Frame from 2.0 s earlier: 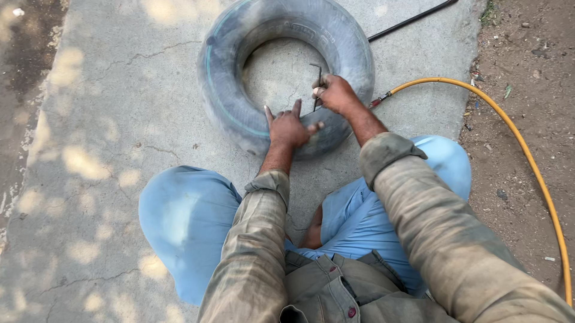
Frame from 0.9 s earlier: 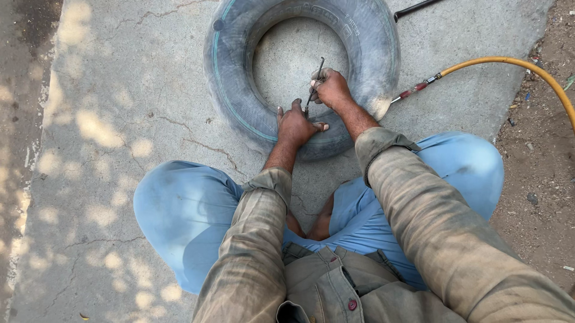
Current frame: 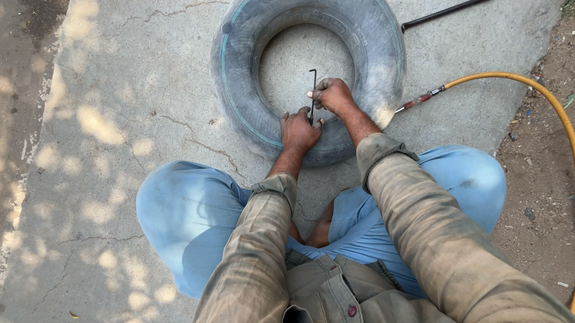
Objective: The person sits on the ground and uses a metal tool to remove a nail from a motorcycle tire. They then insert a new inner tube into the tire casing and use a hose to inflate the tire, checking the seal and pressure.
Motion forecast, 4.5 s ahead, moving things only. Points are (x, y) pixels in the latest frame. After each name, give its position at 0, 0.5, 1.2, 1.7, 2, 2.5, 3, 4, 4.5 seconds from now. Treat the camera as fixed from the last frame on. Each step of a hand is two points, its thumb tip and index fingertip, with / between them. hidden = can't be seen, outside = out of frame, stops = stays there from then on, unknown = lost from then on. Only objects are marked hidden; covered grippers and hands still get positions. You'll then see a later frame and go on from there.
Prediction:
inflated light grey inner tube: (307, 70) (297, 72) stops
left hand: (322, 122)/(307, 110) (309, 112)/(305, 115) stops
right hand: (308, 93)/(314, 94) (302, 95)/(310, 83) (312, 70)/(308, 74) (292, 85)/(300, 81) (304, 85)/(306, 85) (300, 86)/(306, 86) (299, 86)/(303, 86) stops

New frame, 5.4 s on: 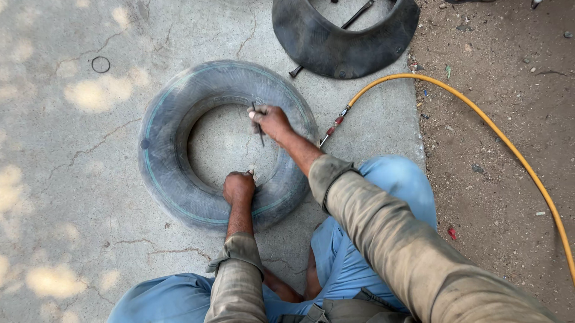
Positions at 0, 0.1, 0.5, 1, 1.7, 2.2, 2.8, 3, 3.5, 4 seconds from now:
inflated light grey inner tube: (229, 145) (229, 146) (233, 142) (236, 136) (228, 140) (223, 147) (219, 144) (176, 119) (64, 29) hidden
small bent metal valve tool: (258, 123) (264, 105) (324, 59) (339, 45) (344, 81) hidden hidden hidden outside (352, 61)
flat dark inner tube with green stripe: (346, 31) (346, 31) (346, 31) outside (297, 30) (368, 8) outside (475, 10) (450, 96) (300, 248)
left hand: (252, 171)/(242, 178) (250, 170)/(243, 177) (244, 172)/(242, 176) (263, 179)/(249, 182) (254, 184)/(250, 190) (251, 181)/(248, 188) (245, 169)/(242, 179) (193, 133)/(190, 143) outside unknown
right hand: (253, 115)/(250, 113) (261, 105)/(257, 100) (322, 62)/(326, 61) (334, 50)/(333, 47) (336, 78)/(339, 72) (412, 30)/(420, 23) outside outside outside (348, 46)/(334, 44)

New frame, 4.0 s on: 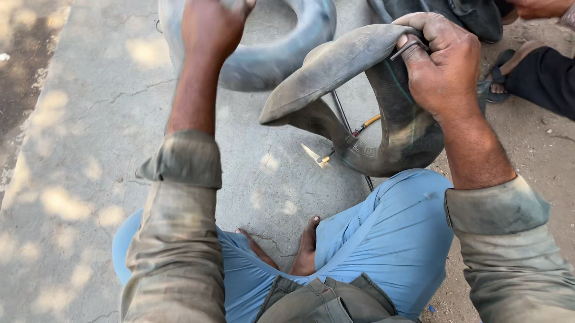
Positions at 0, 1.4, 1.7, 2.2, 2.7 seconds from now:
inflated light grey inner tube: hidden (235, 46) (243, 48) (263, 30) (312, 108)
small bent metal valve tool: (406, 48) (320, 132) (339, 145) (340, 131) (415, 96)
flat dark inner tube with green stripe: (377, 99) (256, 157) stops
right hand: (407, 36)/(397, 30) (311, 135)/(313, 132) (330, 148)/(331, 151) (337, 132)/(335, 131) (413, 98)/(408, 99)

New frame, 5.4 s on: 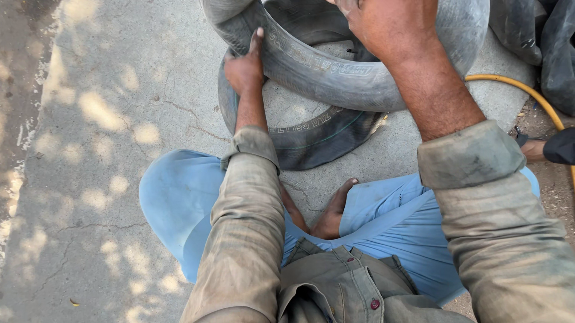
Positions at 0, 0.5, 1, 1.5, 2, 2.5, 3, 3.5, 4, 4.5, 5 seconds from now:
inflated light grey inner tube: (346, 45) (347, 50) (347, 58) (332, 69) (333, 62) (331, 67) (327, 58) (376, 68) (350, 66) (368, 81) (368, 87)
small bent metal valve tool: hidden hidden hidden hidden (435, 48) (392, 60) (362, 68) (340, 74) (340, 83) (316, 95) (324, 89)
left hand: (259, 33)/(236, 55) (246, 20)/(249, 44) (286, 74)/(282, 87) (281, 79)/(286, 85) (323, 89)/(317, 103) (249, 45)/(209, 57) (231, 37)/(238, 43) (305, 81)/(281, 93) (266, 51)/(252, 65) (285, 52)/(274, 77) (282, 42)/(272, 70)

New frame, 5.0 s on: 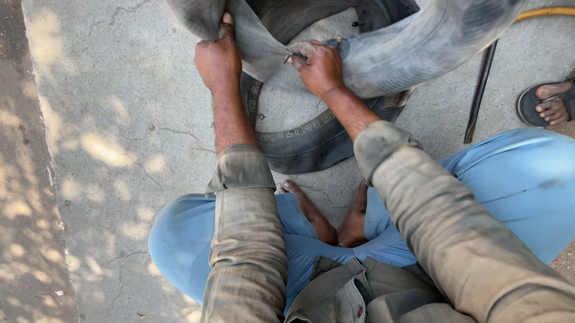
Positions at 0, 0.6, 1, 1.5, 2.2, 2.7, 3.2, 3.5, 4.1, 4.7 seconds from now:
inflated light grey inner tube: (346, 40) (326, 48) (321, 47) (320, 48) (317, 48) (300, 36) outside outside outside (477, 6)
small bent metal valve tool: (296, 57) (320, 78) (321, 75) (316, 73) (315, 73) (303, 40) outside outside outside (380, 22)
flat dark inner tube with green stripe: (319, 94) (319, 94) (319, 94) (319, 94) (319, 94) (319, 94) (319, 94) (283, 96) (291, 67) (274, 69)
left hand: (230, 18)/(232, 53) (268, 61)/(250, 78) (298, 86)/(299, 71) (300, 81)/(295, 77) (298, 82)/(295, 78) (286, 42)/(281, 39) outside (254, 89)/(232, 83) (231, 117)/(225, 123) (212, 93)/(216, 99)
right hand: (288, 58)/(293, 50) (314, 87)/(319, 78) (312, 86)/(319, 77) (309, 83)/(317, 72) (307, 86)/(313, 77) (303, 43)/(308, 34) outside outside outside (377, 33)/(391, 34)

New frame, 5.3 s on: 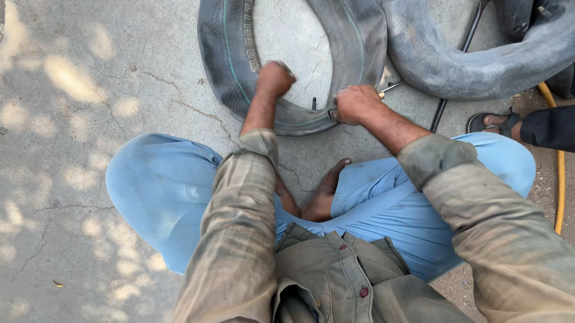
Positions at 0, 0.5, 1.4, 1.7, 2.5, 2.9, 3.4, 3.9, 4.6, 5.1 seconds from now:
small bent metal valve tool: (335, 108) (324, 135) (322, 128) (333, 103) hidden hidden (283, 71) (286, 62) hidden hidden
flat dark inner tube with green stripe: (293, 49) (288, 58) (279, 62) (271, 64) (269, 70) (275, 62) stops
orange air hose with metal nozzle: (550, 100) (550, 100) (550, 100) (550, 100) (550, 100) (550, 100) (537, 86) (548, 87) (570, 157) (560, 160)
left hand: (296, 76)/(289, 75) (322, 121)/(316, 118) (311, 111)/(302, 109) (307, 108)/(303, 108) (302, 106)/(300, 109) (293, 81)/(289, 86) (300, 71)/(299, 79) (292, 65)/(291, 69) (355, 86)/(356, 97) (363, 93)/(346, 97)
right hand: (337, 116)/(343, 110) (322, 140)/(329, 141) (321, 134)/(327, 132) (331, 105)/(339, 105) (355, 78)/(355, 84) (355, 79)/(354, 82) (365, 76)/(368, 72) (370, 90)/(373, 85) (360, 98)/(357, 102) (416, 77)/(407, 84)

